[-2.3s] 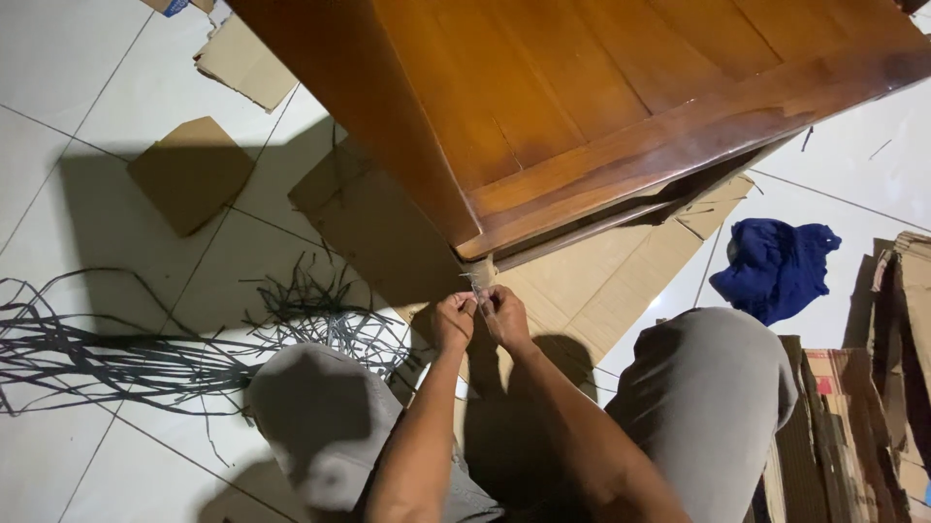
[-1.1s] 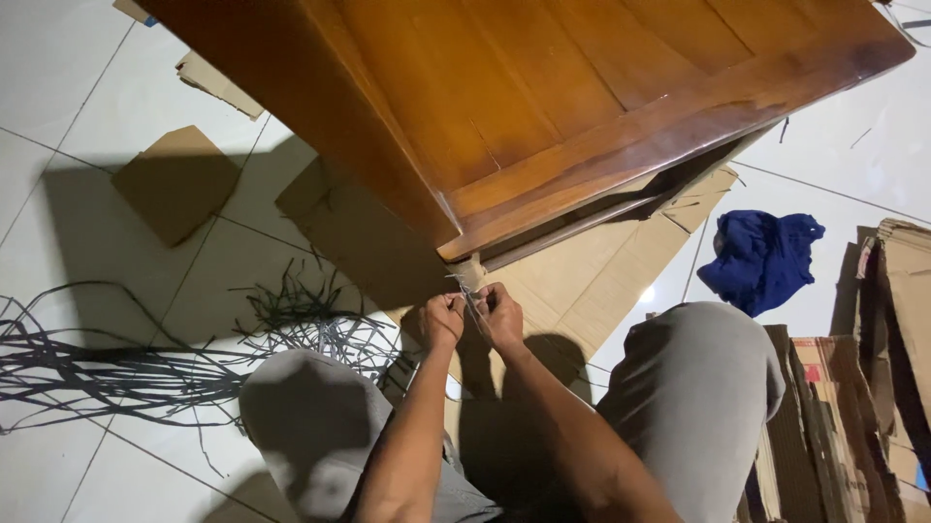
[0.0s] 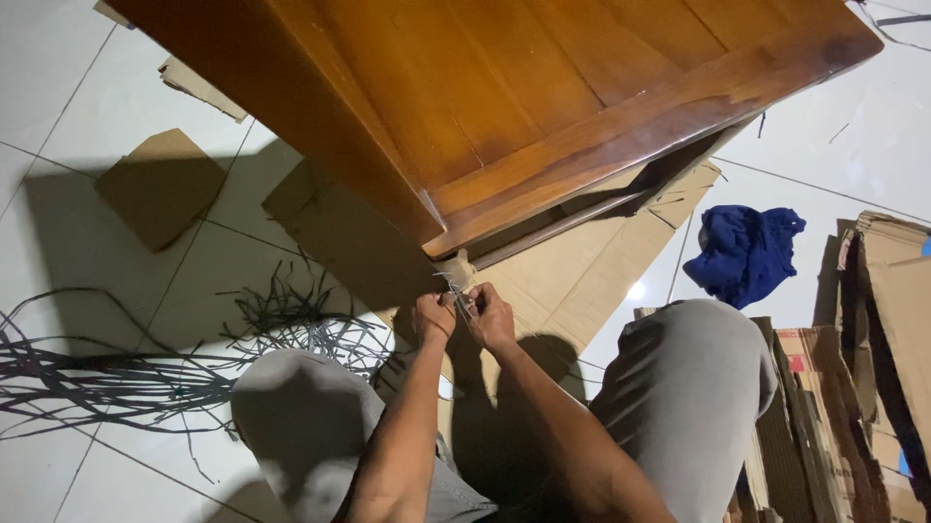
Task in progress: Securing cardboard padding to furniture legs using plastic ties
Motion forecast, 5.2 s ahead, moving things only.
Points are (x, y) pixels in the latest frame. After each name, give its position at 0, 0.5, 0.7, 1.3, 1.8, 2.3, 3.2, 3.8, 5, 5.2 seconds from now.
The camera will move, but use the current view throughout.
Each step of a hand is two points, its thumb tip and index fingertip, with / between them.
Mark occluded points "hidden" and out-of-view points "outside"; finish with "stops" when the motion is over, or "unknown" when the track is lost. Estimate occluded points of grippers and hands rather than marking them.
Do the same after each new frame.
thin dark plastic tie: (455, 292) (466, 303) (470, 313) (469, 314) (463, 329) stops
long folded cardboard strip: hidden hidden hidden (670, 376) (670, 376) (677, 390) (647, 356) (603, 267) (564, 252) (564, 249)
left hand: (447, 296)/(449, 301) (443, 295)/(443, 301) (451, 291)/(450, 293) (481, 301)/(484, 298) (533, 324)/(537, 319) (573, 345)/(575, 341) (624, 361)/(615, 345) (550, 299)/(562, 282) (522, 277)/(532, 257) (524, 278)/(535, 263)
right hand: (470, 307)/(472, 299) (485, 317)/(489, 310) (495, 322)/(496, 315) (516, 335)/(516, 329) (562, 363)/(562, 355) (672, 395)/(686, 391) (659, 357)/(666, 339) (586, 279)/(600, 277) (554, 252)/(557, 254) (554, 255)/(559, 256)

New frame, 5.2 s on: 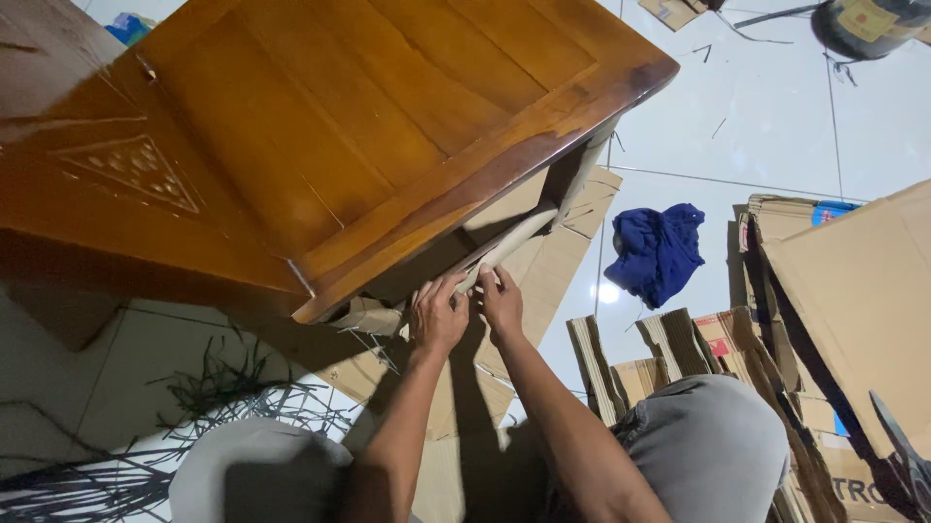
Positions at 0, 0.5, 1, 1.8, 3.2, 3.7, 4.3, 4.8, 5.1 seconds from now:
long folded cardboard strip: (486, 260) (484, 255) (479, 260) (474, 267) (481, 275) (486, 275) (477, 276) (461, 276) (461, 270)
left hand: (458, 294)/(465, 278) (448, 284)/(448, 278) (442, 297)/(440, 294) (426, 310)/(429, 291) (447, 304)/(434, 314) (427, 307)/(427, 302) (414, 311)/(417, 305) (394, 313)/(411, 313) (415, 338)/(410, 334)
right hand: (485, 267)/(494, 266) (480, 254)/(491, 254) (502, 250)/(516, 251) (512, 259)/(516, 239) (496, 265)/(504, 264) (496, 264)/(502, 271) (489, 261)/(490, 265) (463, 269)/(467, 275) (435, 292)/(450, 296)

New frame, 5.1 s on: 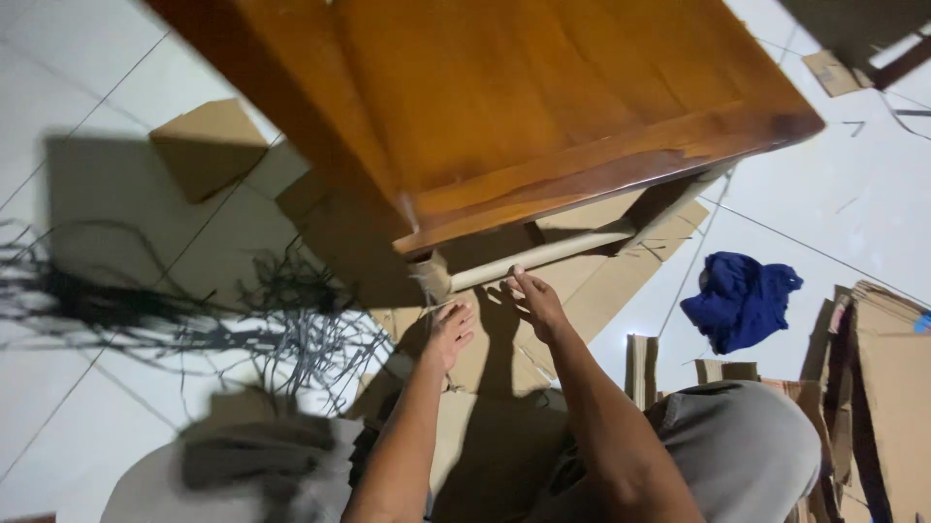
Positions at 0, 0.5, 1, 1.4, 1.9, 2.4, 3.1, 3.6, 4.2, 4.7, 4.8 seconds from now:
long folded cardboard strip: (535, 257) (553, 244) stops
thin dark plastic tie: hidden hidden (356, 357) (385, 328) (442, 328) (510, 323) (603, 335) (585, 325) (491, 369) (482, 355) (483, 348)
left hand: (469, 305)/(462, 301) (414, 339)/(411, 338) (380, 362)/(382, 356) (413, 333)/(407, 324) (461, 330)/(455, 322) (492, 341)/(494, 332) (543, 340)/(547, 339) (517, 310)/(517, 312) (431, 345)/(433, 337) (430, 341)/(431, 331) (424, 329)/(425, 322)
right hand: (514, 265)/(519, 277) (465, 351)/(472, 344) (455, 373)/(462, 361) (462, 342)/(461, 339) (462, 321)/(461, 318) (553, 273)/(550, 275) (652, 294)/(650, 292) (660, 309)/(660, 313) (527, 331)/(529, 331) (521, 320)/(521, 323) (526, 313)/(527, 318)

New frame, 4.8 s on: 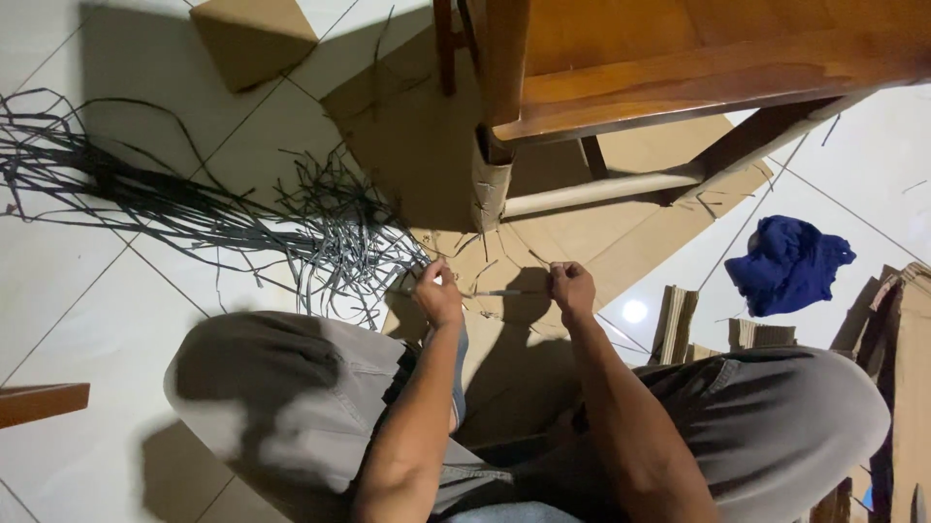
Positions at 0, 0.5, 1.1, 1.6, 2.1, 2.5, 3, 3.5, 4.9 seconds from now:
long folded cardboard strip: (598, 192) (598, 192) (598, 192) (598, 192) (598, 192) (578, 213) (550, 218) (554, 207) (558, 207)
thin dark plastic tie: (509, 292) (555, 299) stops
thin dark plastic tie: (439, 257) (463, 258) (551, 271) (595, 281) (631, 282) (633, 248) (624, 227) (630, 208) (634, 201)
left hand: (447, 268)/(449, 261) (474, 261)/(466, 254) (547, 266)/(544, 264) (581, 252)/(578, 252) (617, 243)/(624, 231) (615, 226)/(635, 209) (600, 221)/(609, 209) (618, 205)/(614, 199) (601, 193)/(593, 192)
right hand: (552, 265)/(550, 271) (565, 266)/(574, 259) (558, 285)/(559, 286) (608, 303)/(607, 306) (636, 293)/(633, 300) (636, 259)/(632, 268) (627, 233)/(620, 238) (641, 205)/(631, 214) (641, 194)/(629, 209)

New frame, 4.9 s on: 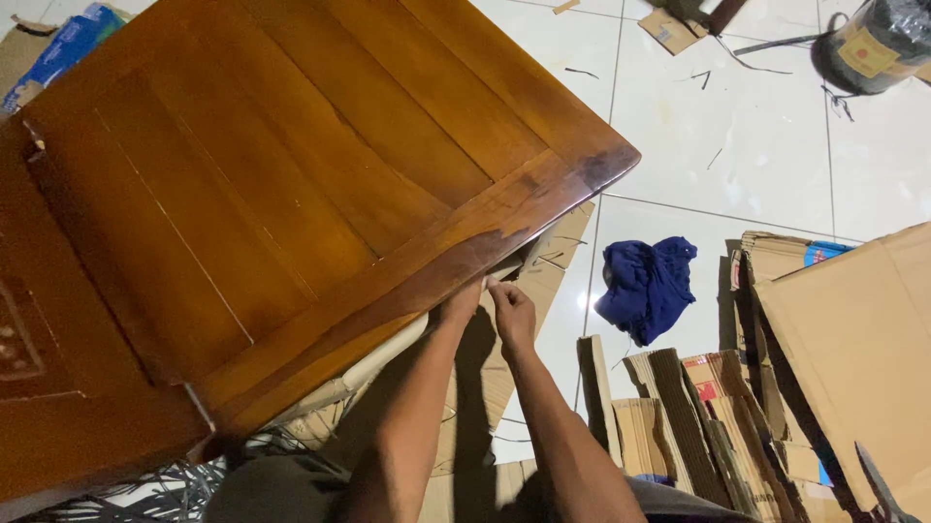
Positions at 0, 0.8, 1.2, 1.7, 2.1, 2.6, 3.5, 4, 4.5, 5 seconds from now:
thin dark plastic tie: (489, 286) hidden hidden (509, 279) stops
left hand: (455, 292)/(450, 289) (476, 295)/(472, 298) (474, 294)/(475, 283) (472, 288)/(479, 272) (475, 286)/(481, 283) (478, 281)/(488, 271) (506, 279)/(508, 276) (515, 278)/(494, 274) (479, 281)/(485, 267) (485, 296)/(489, 285)
right hand: (490, 279)/(491, 293) (498, 257)/(497, 264) (497, 257)/(492, 257) (517, 293)/(519, 271) (497, 289)/(492, 284) (504, 284)/(499, 288) (513, 287)/(511, 281) (511, 281)/(518, 283) (513, 285)/(507, 289) (516, 279)/(510, 283)

